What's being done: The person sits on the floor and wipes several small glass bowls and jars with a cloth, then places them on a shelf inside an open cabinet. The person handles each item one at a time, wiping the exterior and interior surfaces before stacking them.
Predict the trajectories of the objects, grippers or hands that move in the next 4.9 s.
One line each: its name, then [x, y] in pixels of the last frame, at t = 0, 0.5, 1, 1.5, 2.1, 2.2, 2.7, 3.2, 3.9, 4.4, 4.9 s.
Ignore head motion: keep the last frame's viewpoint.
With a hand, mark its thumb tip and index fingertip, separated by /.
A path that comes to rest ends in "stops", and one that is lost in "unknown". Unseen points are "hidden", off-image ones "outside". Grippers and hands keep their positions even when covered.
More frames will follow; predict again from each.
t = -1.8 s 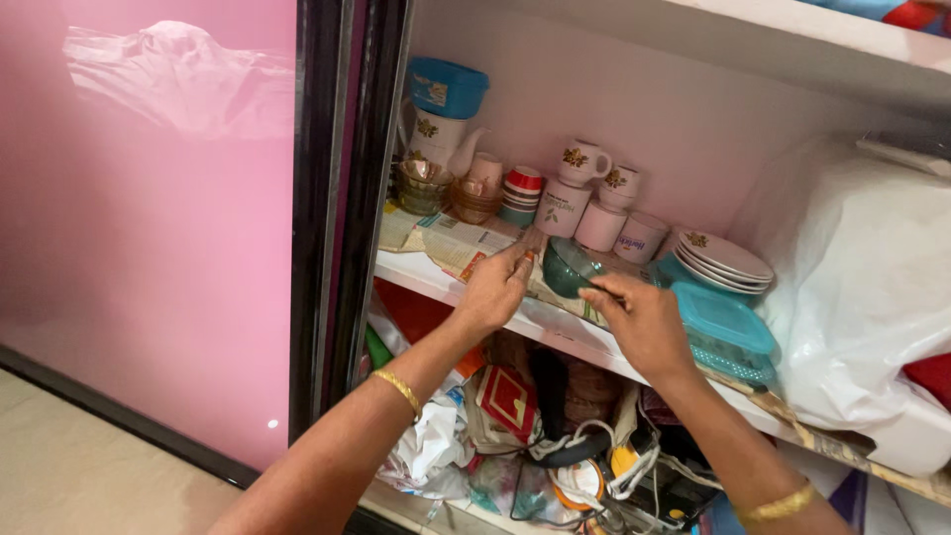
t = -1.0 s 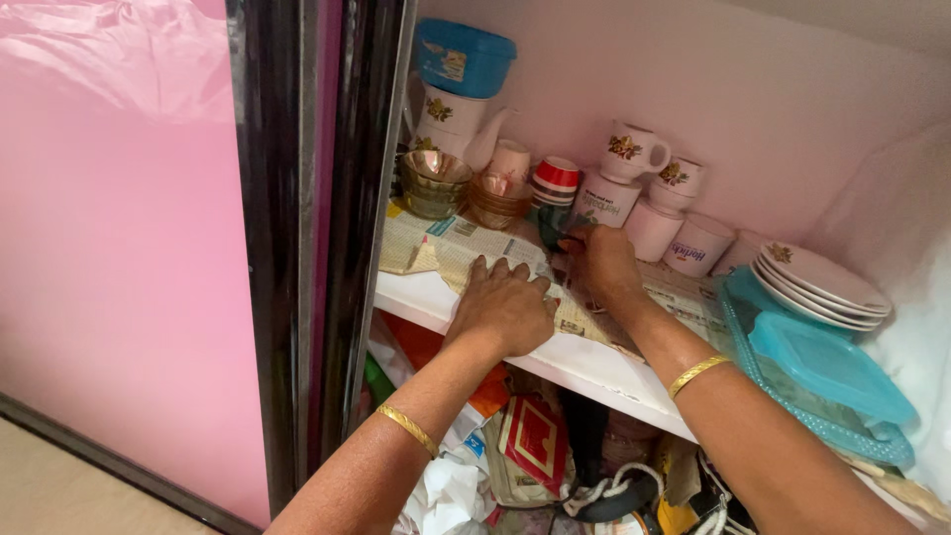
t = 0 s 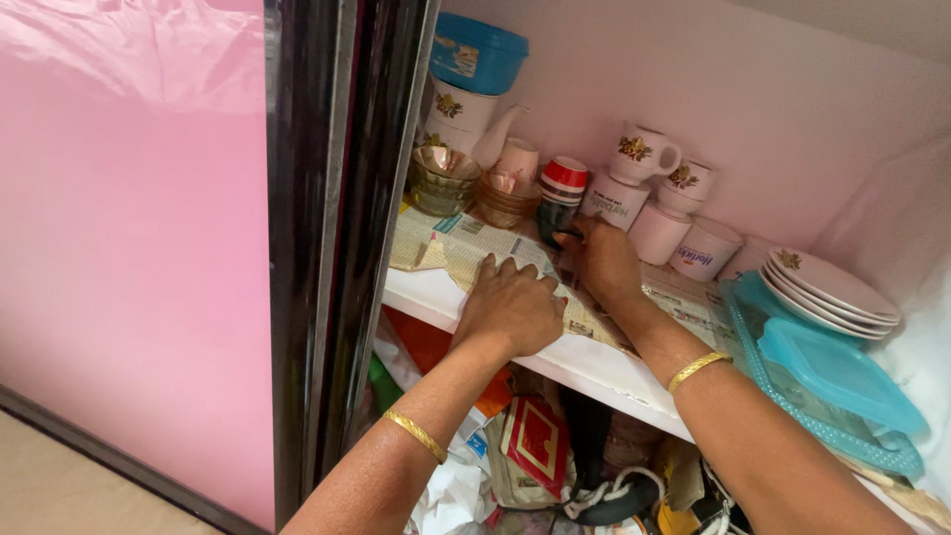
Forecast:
dark green glass bowl: [557, 223] [569, 252] hidden hidden hidden hidden hidden hidden hidden hidden hidden
left hand: [559, 298]/[544, 286] [560, 298]/[552, 294] outside outside outside outside outside outside outside outside outside
right hand: [558, 236]/[568, 228] [603, 300]/[607, 292] outside outside outside outside outside outside outside outside outside

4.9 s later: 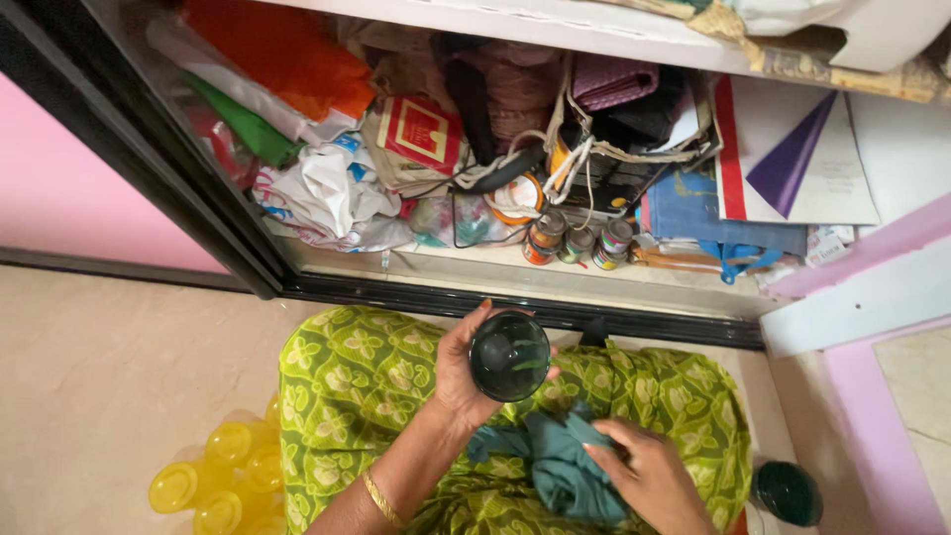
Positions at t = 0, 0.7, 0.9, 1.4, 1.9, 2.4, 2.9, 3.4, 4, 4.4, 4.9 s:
dark green glass bowl: [508, 355] [562, 370] [560, 375] [569, 371] [591, 377] [608, 359] [610, 367] [623, 369] [609, 369] [604, 363] [599, 349]
teal cloth: [568, 464] [546, 399] [551, 398] [562, 387] [586, 437] [638, 400] [598, 403] [598, 414] [588, 412] [591, 402] [579, 396]
left hand: [482, 307]/[527, 314] [552, 339]/[579, 346] [564, 340]/[584, 349] [560, 333]/[582, 338] [561, 344]/[568, 344] [582, 368]/[588, 356] [597, 386]/[610, 377] [604, 392]/[615, 380] [600, 390]/[615, 376] [599, 390]/[615, 377] [590, 382]/[607, 365]
right hand: [595, 446]/[598, 427] [525, 445]/[551, 398] [530, 439]/[552, 399] [531, 423]/[567, 378] [627, 396]/[610, 371] [664, 389]/[666, 353] [645, 346]/[635, 321] [659, 331]/[623, 322] [648, 344]/[629, 319] [639, 341]/[624, 317] [634, 325]/[621, 300]

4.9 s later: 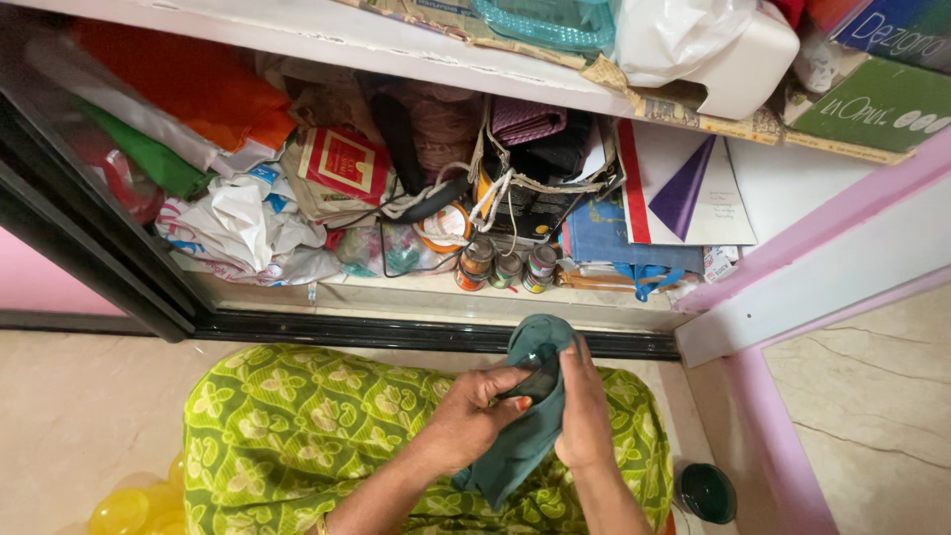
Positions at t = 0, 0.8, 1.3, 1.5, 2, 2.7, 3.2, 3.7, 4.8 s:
dark green glass bowl: [535, 374] [494, 358] [490, 356] [503, 353] [501, 356] [499, 345] [491, 356] [507, 356] [507, 357]
teal cloth: [523, 422] [493, 396] [488, 402] [497, 402] stops
left hand: [531, 407]/[546, 390] [504, 374]/[517, 368] [497, 371]/[515, 360] [499, 373]/[514, 363] [496, 377]/[513, 363] [474, 353]/[494, 328] [490, 362]/[505, 343] [502, 379]/[518, 371] [508, 387]/[510, 388]
right hand: [569, 350]/[557, 327] [514, 336]/[518, 309] [510, 342]/[514, 316] [534, 319]/[522, 302] [524, 320]/[517, 305] [548, 329]/[529, 308] [511, 325]/[518, 298] [531, 323]/[524, 306] [544, 321]/[532, 308]

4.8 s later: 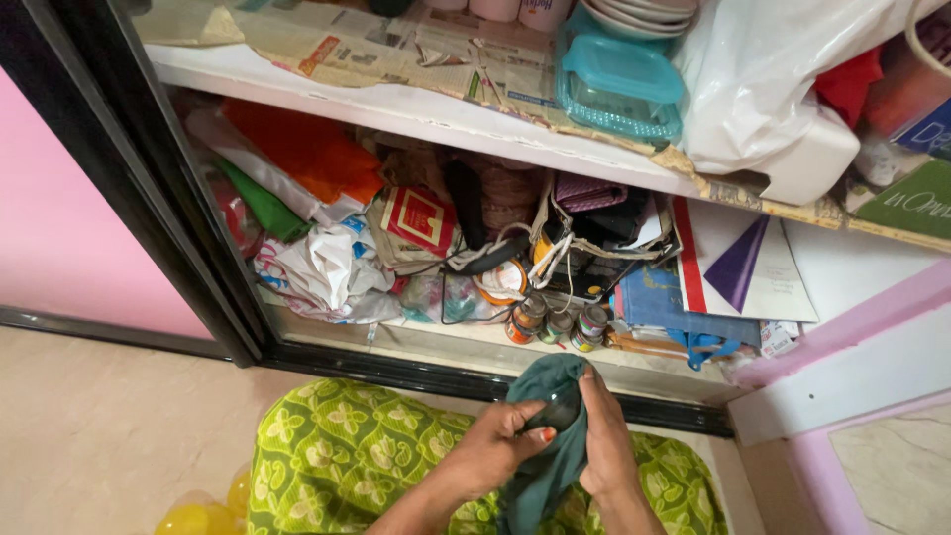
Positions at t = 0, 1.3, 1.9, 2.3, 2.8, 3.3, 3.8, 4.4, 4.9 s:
dark green glass bowl: [556, 407] [535, 413] [543, 414] [543, 409] [545, 405] [555, 399] [551, 402] [542, 398] [548, 409]
left hand: [557, 436]/[559, 437] [548, 434]/[563, 425] [549, 435]/[563, 425] [550, 431]/[562, 424] [552, 426]/[568, 418] [550, 411]/[562, 397] [557, 414]/[567, 399] [566, 413]/[576, 410] [561, 422]/[576, 408]
right hand: [592, 375]/[580, 362] [556, 395]/[558, 375] [567, 387]/[570, 367] [566, 385]/[566, 368] [568, 381]/[570, 363] [596, 376]/[578, 360] [573, 381]/[575, 364] [568, 386]/[573, 357] [574, 390]/[580, 369]

